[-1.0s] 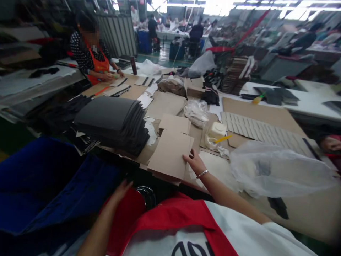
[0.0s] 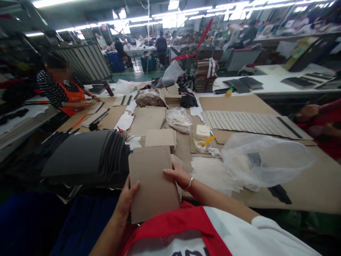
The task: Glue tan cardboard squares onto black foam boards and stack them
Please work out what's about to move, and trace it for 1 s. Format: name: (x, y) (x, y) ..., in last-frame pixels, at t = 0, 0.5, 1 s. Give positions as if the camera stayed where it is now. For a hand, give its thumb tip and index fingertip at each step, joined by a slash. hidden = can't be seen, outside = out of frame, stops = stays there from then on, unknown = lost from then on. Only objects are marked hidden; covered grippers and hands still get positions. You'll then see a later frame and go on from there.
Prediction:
stack of tan cardboard squares: (153, 183) (154, 166) (161, 166)
left hand: (140, 181)/(136, 172) (147, 184)/(143, 169) (151, 183)/(140, 161)
right hand: (164, 170)/(162, 161) (167, 176)/(164, 154) (180, 168)/(179, 166)

